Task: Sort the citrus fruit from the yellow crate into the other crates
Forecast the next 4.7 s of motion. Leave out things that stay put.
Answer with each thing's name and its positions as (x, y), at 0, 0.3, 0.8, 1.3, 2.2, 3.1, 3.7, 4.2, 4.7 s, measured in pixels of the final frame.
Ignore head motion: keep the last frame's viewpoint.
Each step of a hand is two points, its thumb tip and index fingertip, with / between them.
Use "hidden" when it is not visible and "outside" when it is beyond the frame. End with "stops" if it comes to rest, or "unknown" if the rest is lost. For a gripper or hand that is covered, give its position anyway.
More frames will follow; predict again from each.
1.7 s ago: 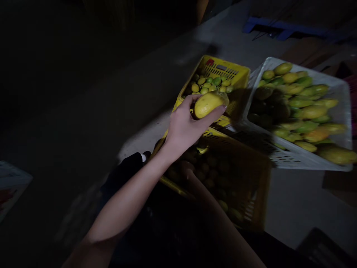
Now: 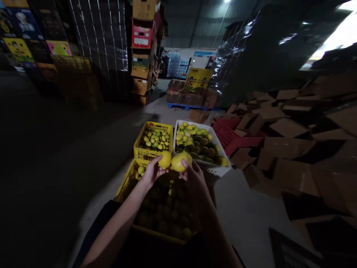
small yellow citrus fruit: (165, 159) (170, 163) (169, 162) (172, 166) (168, 162) (162, 161) (163, 172) (162, 171) (158, 163)
large yellow citrus fruit: (181, 162) (186, 168) (185, 167) (187, 169) (180, 168) (180, 169) (180, 173) (179, 174) (172, 168)
left hand: (163, 157)/(167, 158) (168, 167)/(173, 156) (167, 170)/(172, 157) (171, 158)/(174, 163) (165, 153)/(165, 160) (158, 155)/(166, 158) (161, 159)/(172, 160) (160, 157)/(170, 157) (154, 156)/(159, 153)
right hand: (181, 163)/(180, 159) (181, 166)/(184, 161) (178, 170)/(185, 158) (188, 160)/(187, 161) (184, 160)/(179, 161) (190, 156)/(178, 162) (188, 163)/(176, 165) (189, 166)/(176, 167) (175, 163)/(172, 162)

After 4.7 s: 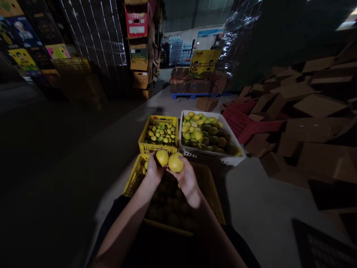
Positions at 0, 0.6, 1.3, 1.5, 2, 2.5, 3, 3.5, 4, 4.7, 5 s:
small yellow citrus fruit: (162, 158) (164, 159) (159, 157) (159, 156) (155, 158) (157, 157) (152, 166) (151, 170) (151, 159) (153, 157) (154, 156)
large yellow citrus fruit: (176, 162) (177, 163) (178, 163) (179, 163) (183, 164) (173, 163) (176, 172) (176, 177) (176, 163) (174, 161) (173, 161)
left hand: (157, 150)/(162, 147) (158, 154)/(163, 150) (155, 152)/(161, 151) (154, 150)/(164, 153) (151, 153)/(159, 157) (154, 150)/(159, 152) (153, 152)/(159, 160) (154, 156)/(159, 167) (149, 146)/(156, 152) (149, 151)/(154, 151) (148, 149)/(158, 156)
right hand: (179, 157)/(176, 156) (179, 157)/(179, 157) (183, 156)/(180, 155) (183, 156)/(180, 155) (187, 156)/(183, 161) (173, 155)/(173, 155) (180, 155)/(169, 161) (180, 159)/(167, 169) (183, 150)/(171, 153) (179, 155)/(174, 154) (178, 153)/(172, 157)

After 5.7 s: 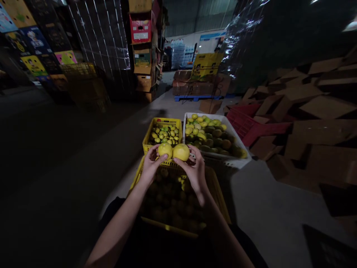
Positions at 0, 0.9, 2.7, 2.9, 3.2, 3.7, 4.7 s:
small yellow citrus fruit: (165, 151) (159, 164) (161, 161) (161, 160) (163, 160) (165, 160) (170, 158)
large yellow citrus fruit: (181, 153) (174, 167) (186, 171) (185, 166) (184, 167) (187, 157) (185, 161)
left hand: (167, 155)/(161, 146) (154, 150)/(161, 152) (158, 158)/(162, 156) stops
right hand: (175, 161)/(186, 147) (177, 156)/(173, 160) (189, 163)/(183, 162) (188, 160)/(185, 161) (188, 161)/(185, 162) (180, 163)/(192, 152) (190, 156)/(187, 153)

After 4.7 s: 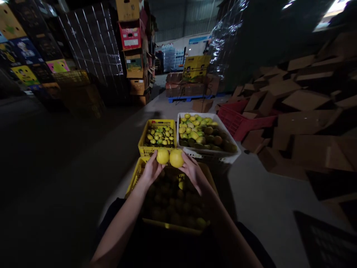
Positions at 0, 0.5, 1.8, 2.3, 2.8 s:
small yellow citrus fruit: (162, 156) (161, 165) (160, 144) hidden hidden
large yellow citrus fruit: (176, 158) (176, 167) (203, 172) (179, 186) hidden
left hand: (157, 150)/(164, 147) (158, 151)/(167, 150) (155, 157)/(158, 159) (161, 197)/(159, 193) (159, 187)/(158, 183)
right hand: (180, 153)/(178, 150) (180, 150)/(172, 154) (206, 165)/(201, 162) (179, 177)/(175, 177) unknown

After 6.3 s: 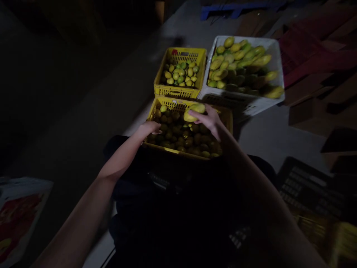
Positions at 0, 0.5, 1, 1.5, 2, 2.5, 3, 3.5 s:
oblong yellow-green citrus fruit: (194, 112) (209, 108) (222, 99) (220, 98) (226, 86) (236, 75) (236, 75) (224, 79)
green citrus fruit: hidden hidden hidden (191, 93) (210, 80) (211, 72) (206, 73) (201, 79)
left hand: (162, 134)/(160, 130) (168, 138)/(166, 134) (163, 137)/(160, 134) (195, 99)/(190, 83) (211, 86)/(211, 66) (216, 84)/(213, 59) (203, 73)/(197, 68) (201, 70)/(203, 69)
right hand: (189, 113)/(192, 110) (209, 100)/(204, 103) (228, 91)/(216, 93) (210, 98)/(225, 96) (218, 90)/(233, 76) (221, 88)/(250, 70) (245, 77)/(246, 72) (243, 75)/(238, 69)

